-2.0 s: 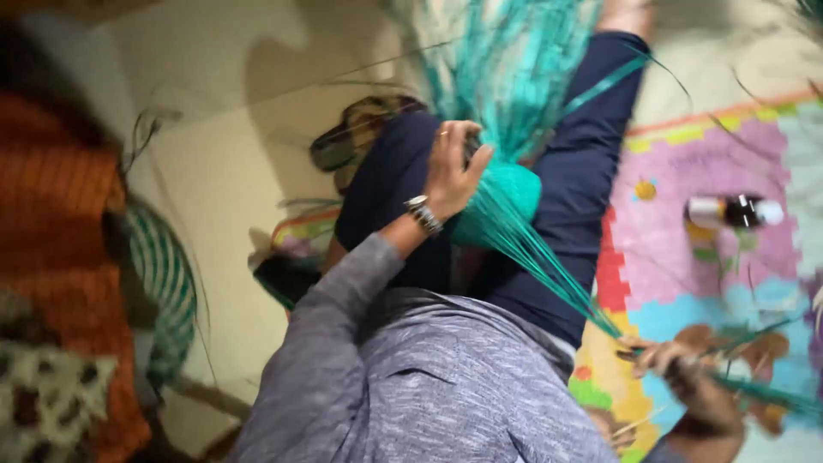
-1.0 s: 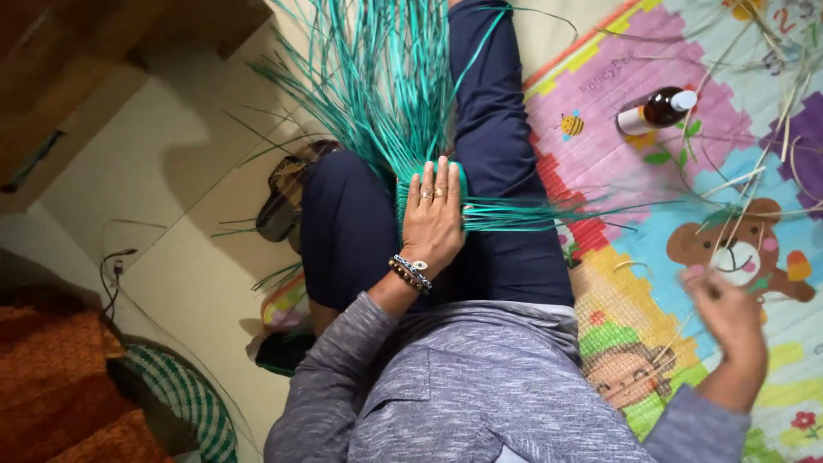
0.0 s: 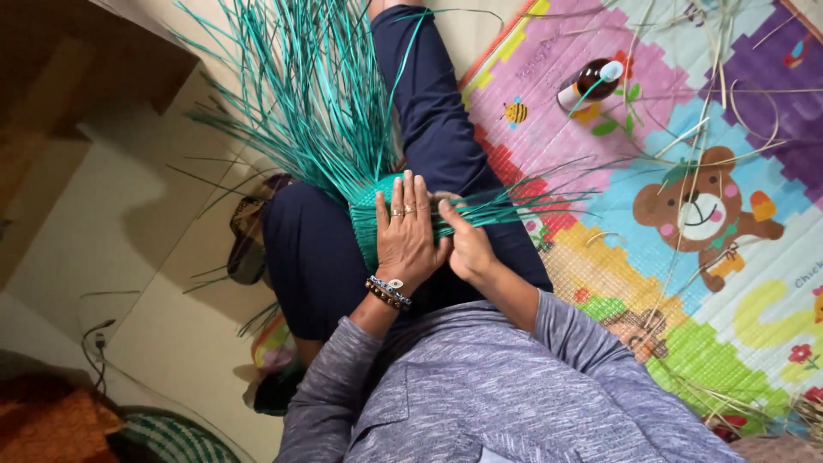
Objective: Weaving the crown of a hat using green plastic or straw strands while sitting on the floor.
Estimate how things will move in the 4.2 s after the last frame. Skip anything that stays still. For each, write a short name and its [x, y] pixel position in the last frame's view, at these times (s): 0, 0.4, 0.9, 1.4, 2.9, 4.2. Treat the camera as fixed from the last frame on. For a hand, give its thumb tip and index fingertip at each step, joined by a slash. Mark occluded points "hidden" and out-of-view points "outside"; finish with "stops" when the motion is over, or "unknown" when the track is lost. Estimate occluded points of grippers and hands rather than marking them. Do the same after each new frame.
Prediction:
green woven hat crown with long loose strands: [381, 212] [382, 208] [385, 206] [393, 209] [391, 178] [380, 185]
left hand: [444, 233]/[419, 177] [440, 234]/[421, 176] [439, 228]/[425, 174] [431, 222]/[430, 177] [457, 209]/[481, 203] [426, 213]/[460, 215]
right hand: [443, 200]/[437, 196] [525, 163]/[503, 171] [598, 145]/[576, 146] [577, 159]/[569, 153] [610, 135]/[595, 128] [592, 141]/[571, 136]

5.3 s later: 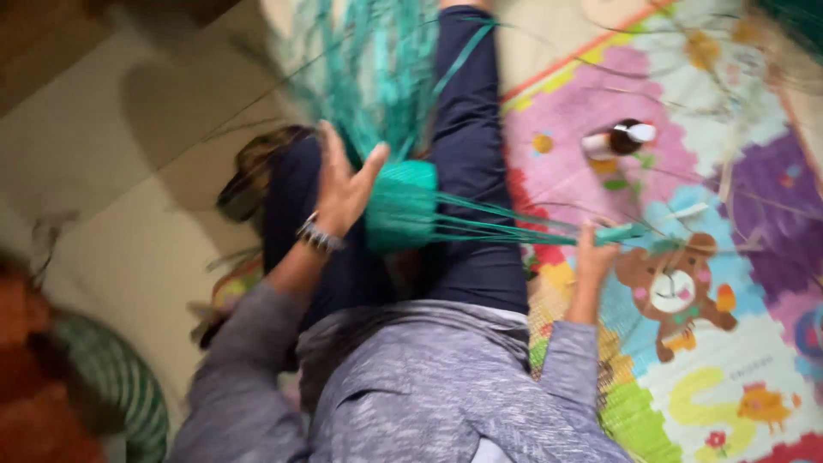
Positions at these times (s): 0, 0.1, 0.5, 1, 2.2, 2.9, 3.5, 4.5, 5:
green woven hat crown with long loose strands: [401, 203] [395, 202] [390, 210] [374, 200] outside [406, 157] [408, 200] [398, 190] [392, 214]
left hand: [392, 155]/[332, 120] [371, 146]/[338, 142] [380, 183]/[358, 176] [374, 188]/[345, 175] unknown
right hand: [585, 221]/[604, 219] [584, 240]/[625, 233] [628, 230]/[650, 191] [406, 184]/[398, 183] [460, 15]/outside [423, 132]/[397, 139] [427, 147]/[414, 156] [339, 191]/[318, 135] [359, 150]/[362, 108]

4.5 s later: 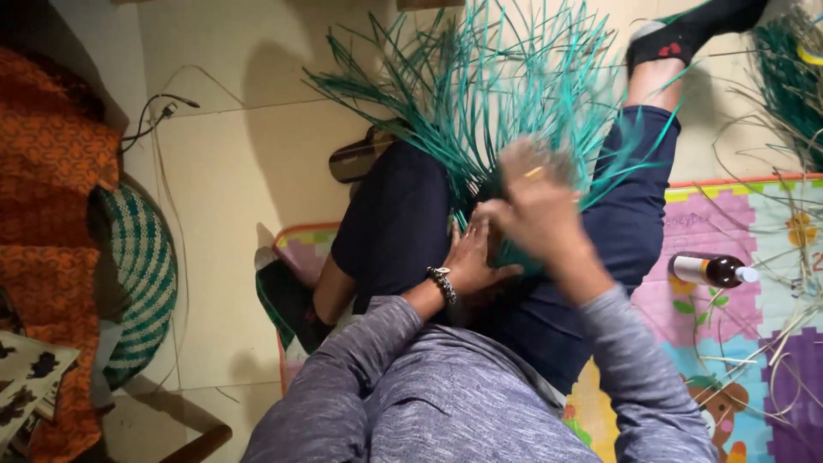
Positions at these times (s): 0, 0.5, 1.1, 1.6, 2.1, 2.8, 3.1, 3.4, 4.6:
green woven hat crown with long loose strands: [508, 225] [496, 243] [499, 226] [506, 222] [495, 245] [484, 246] [489, 254] [495, 258] [498, 257]
left hand: [521, 276]/[489, 208] [474, 299]/[453, 225] [449, 249]/[451, 234] [404, 116]/[422, 124] [360, 176]/[353, 165] [483, 285]/[466, 223] [488, 293]/[472, 230] [492, 287]/[484, 249] [452, 269]/[463, 267]
right hand: [482, 202]/[500, 148] [507, 176]/[531, 143] [454, 276]/[459, 267] [458, 263]/[464, 256] [436, 283]/[444, 275] [517, 224]/[512, 232] [524, 248]/[519, 234] [507, 280]/[512, 278] [505, 284]/[463, 263]

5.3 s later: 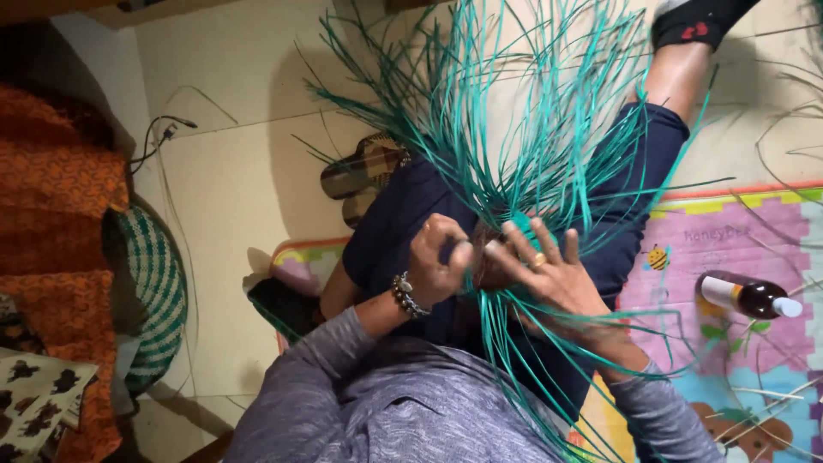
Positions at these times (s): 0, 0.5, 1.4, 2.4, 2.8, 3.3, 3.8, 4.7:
left hand: [469, 241]/[469, 239] [497, 244]/[515, 226] [455, 296]/[472, 267] [484, 288]/[491, 283] [490, 293]/[492, 286] [481, 284]/[494, 278] [481, 284]/[495, 278] [489, 285]/[499, 277]
right hand: [515, 312]/[500, 241] [519, 288]/[511, 221] [484, 288]/[472, 281] [490, 295]/[485, 287] [494, 300]/[489, 292] [493, 300]/[487, 294] [497, 293]/[492, 290] [502, 299]/[499, 296]

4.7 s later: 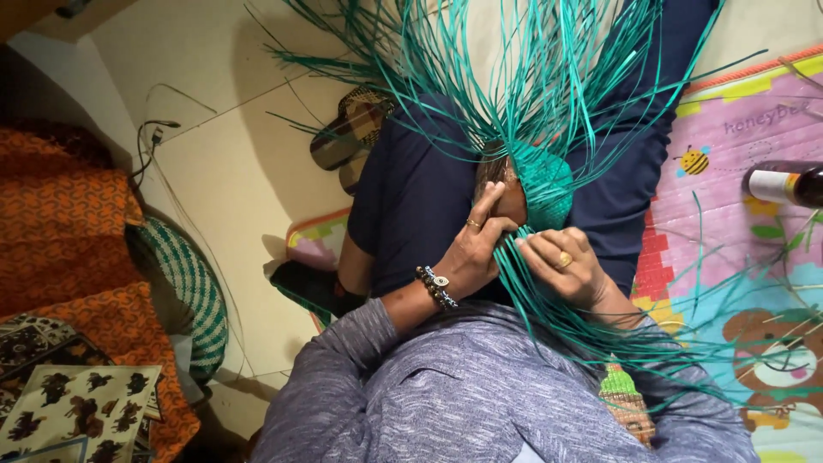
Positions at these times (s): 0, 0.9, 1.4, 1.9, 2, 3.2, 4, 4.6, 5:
green woven hat crown with long loose strands: [531, 189] [529, 188] [527, 190] [525, 191] [525, 190] [530, 193] [530, 190] [547, 186] [558, 169]
left hand: [508, 233]/[515, 223] [517, 233]/[522, 222] stops
right hand: [521, 247]/[518, 244] [528, 241]/[524, 239] [536, 247]/[529, 239] [540, 240]/[540, 235] [541, 238]/[537, 236] outside [546, 255]/[539, 245] [445, 306]/[455, 312] [537, 224]/[523, 212]

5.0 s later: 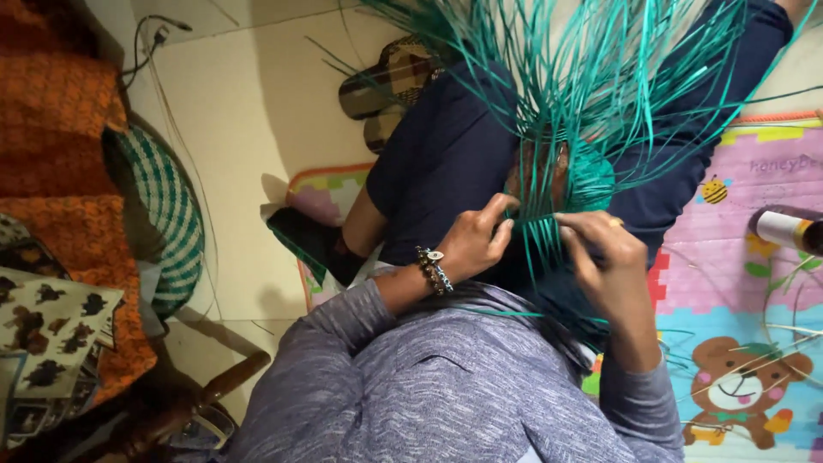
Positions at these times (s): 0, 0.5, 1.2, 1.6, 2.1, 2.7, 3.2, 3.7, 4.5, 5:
green woven hat crown with long loose strands: [566, 184] [570, 180] [571, 173] [571, 161] [569, 174] [580, 189] [552, 199] [566, 190] [553, 195] [561, 198]
left hand: [507, 225]/[515, 208] [508, 222]/[514, 216] [501, 201]/[503, 192] [464, 144]/[465, 137] [385, 146]/[381, 136] [533, 228]/[532, 208] [526, 228]/[533, 197] [563, 215]/[567, 163] [565, 223]/[564, 199] [569, 222]/[571, 204]
right hand: [562, 235]/[552, 220] [527, 212]/[524, 212] [499, 222]/[510, 207] [523, 200]/[516, 193] [525, 212]/[511, 199] [533, 243]/[536, 258] [572, 169]/[571, 182] outside/[709, 168] [595, 159]/[588, 167] [633, 213]/[641, 193]

